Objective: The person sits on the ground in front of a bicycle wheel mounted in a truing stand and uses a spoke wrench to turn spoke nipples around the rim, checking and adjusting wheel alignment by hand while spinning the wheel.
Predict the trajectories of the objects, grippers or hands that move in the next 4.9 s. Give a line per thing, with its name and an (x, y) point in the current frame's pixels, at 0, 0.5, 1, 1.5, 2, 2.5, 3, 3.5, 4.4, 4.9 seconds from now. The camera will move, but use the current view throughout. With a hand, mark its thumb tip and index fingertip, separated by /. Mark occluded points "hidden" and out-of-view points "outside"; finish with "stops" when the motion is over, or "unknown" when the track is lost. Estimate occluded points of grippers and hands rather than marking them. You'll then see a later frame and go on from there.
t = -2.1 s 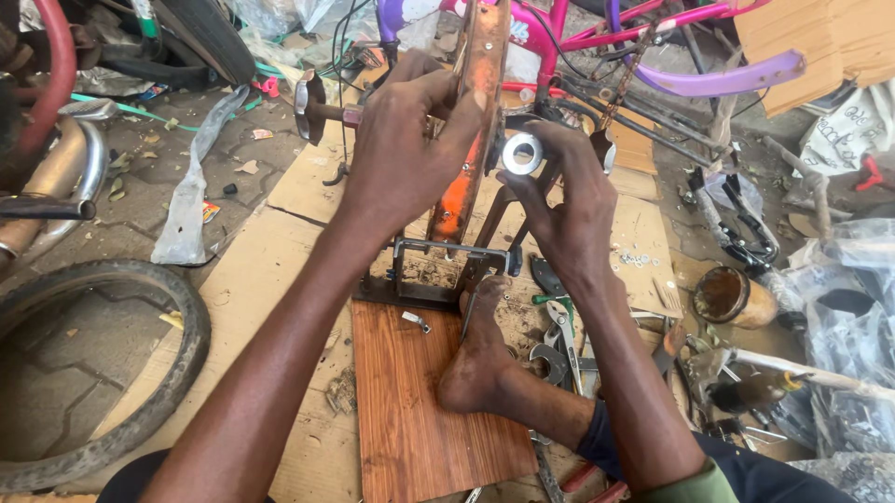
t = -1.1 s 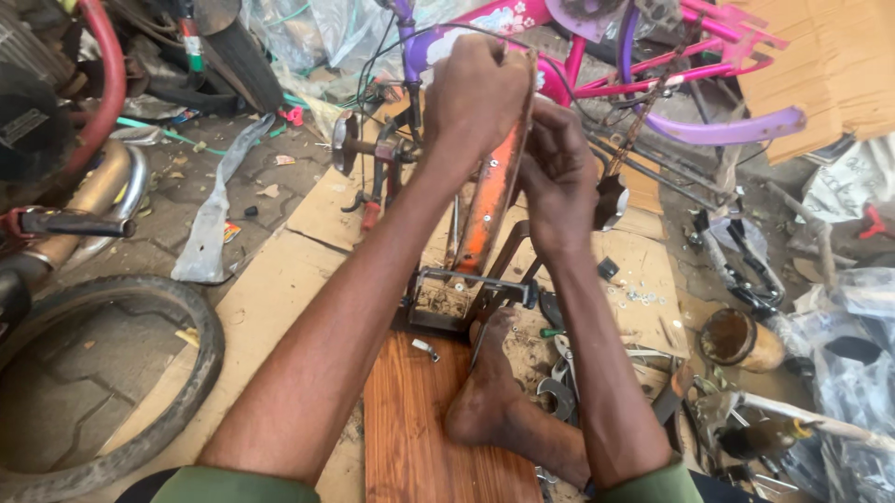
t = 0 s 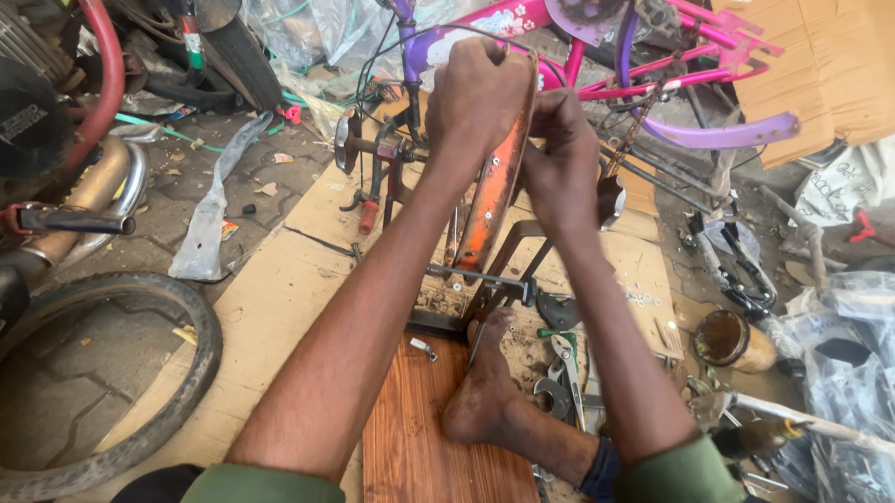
orange bicycle wheel rim: (495, 168) (493, 199) (498, 171) (497, 165) (493, 154) (481, 151) (500, 142) (508, 137) (496, 132) (487, 135)
round silver spoke wrench: hidden (538, 127) (536, 152) hidden hidden hidden (545, 83) hidden hidden hidden
left hand: (515, 61)/(501, 59) (518, 73)/(509, 76) (524, 49)/(521, 70) (526, 49)/(515, 59) (510, 29)/(501, 51) (510, 7)/(482, 36) (530, 32)/(514, 39) (533, 11)/(505, 24) (510, 5)/(491, 16) outside/(479, 10)
right hand: (506, 129)/(523, 111) (533, 138)/(531, 110) (534, 154)/(514, 146) (505, 156)/(512, 128) (519, 158)/(524, 114) (491, 134)/(505, 87) (516, 143)/(520, 102) (535, 118)/(537, 87) (509, 100)/(529, 84) (495, 112)/(482, 66)

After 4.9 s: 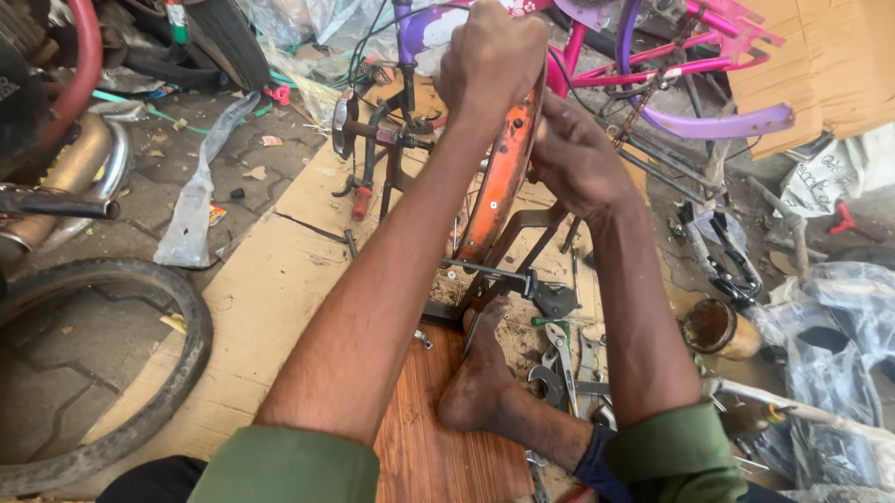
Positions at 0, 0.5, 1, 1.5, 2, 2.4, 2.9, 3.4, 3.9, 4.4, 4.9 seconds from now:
left hand: (522, 30)/(501, 36) (540, 44)/(511, 52) (533, 48)/(524, 55) (530, 45)/(530, 72) (527, 46)/(528, 69) (531, 44)/(526, 68) (533, 40)/(525, 61) (525, 44)/(525, 59) (524, 42)/(524, 70) (531, 37)/(526, 52) (524, 83)/(515, 83)
right hand: (520, 139)/(508, 95) (528, 88)/(523, 72) (531, 73)/(525, 44) (539, 81)/(537, 86) (540, 131)/(521, 129) (515, 143)/(533, 125) (522, 148)/(544, 125) (490, 134)/(509, 113) (518, 151)/(502, 118) (516, 132)/(534, 139) (595, 111)/(609, 126)

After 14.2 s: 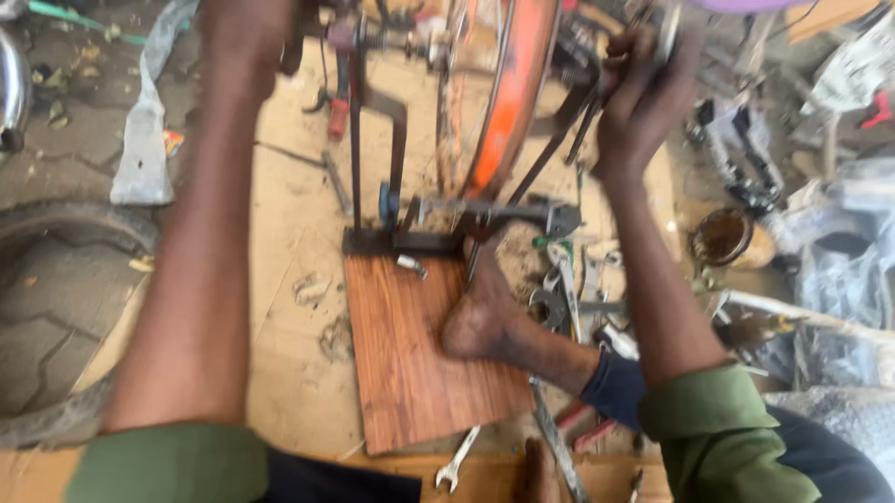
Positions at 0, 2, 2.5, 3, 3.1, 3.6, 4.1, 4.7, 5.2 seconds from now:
round silver spoke wrench: (667, 31) hidden (671, 7) (674, 13) (666, 11) (685, 6) (694, 8) (706, 12) outside
left hand: outside outside/(332, 14) outside/(311, 2) outside outside outside outside outside outside
right hand: (644, 23)/(635, 24) (648, 17)/(630, 39) (653, 1)/outside (660, 7)/(650, 14) (641, 9)/(632, 23) (640, 16)/(648, 34) outside/(637, 31) (675, 10)/(667, 15) (672, 5)/(662, 6)

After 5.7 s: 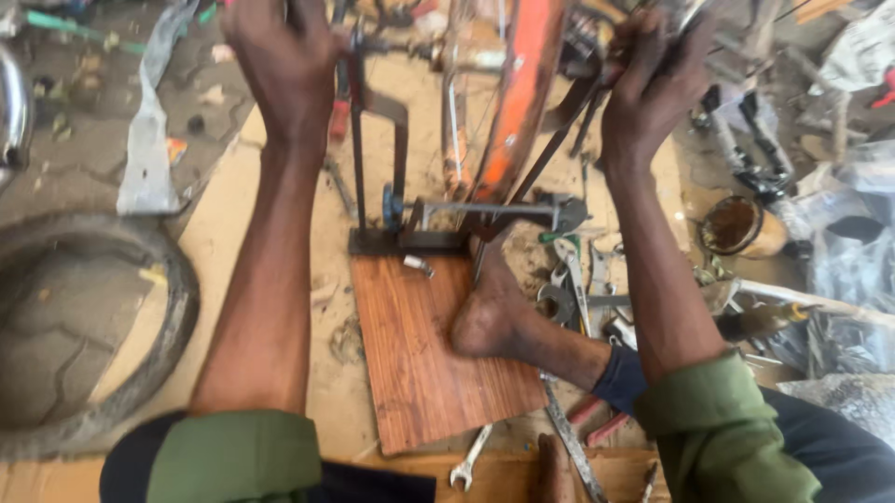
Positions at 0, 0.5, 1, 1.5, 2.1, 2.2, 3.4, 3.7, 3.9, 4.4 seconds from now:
round silver spoke wrench: (689, 17) (690, 18) (681, 25) (681, 22) (680, 12) (654, 15) (697, 22) (702, 21) (702, 19) (688, 24)
right hand: (656, 9)/(651, 14) (653, 12)/(648, 10) (649, 4)/(646, 1) (655, 3)/outside outside/(651, 8) (638, 10)/(630, 24) (670, 17)/(660, 21) (673, 21)/(662, 26) (676, 16)/(666, 16) (666, 15)/(658, 15)

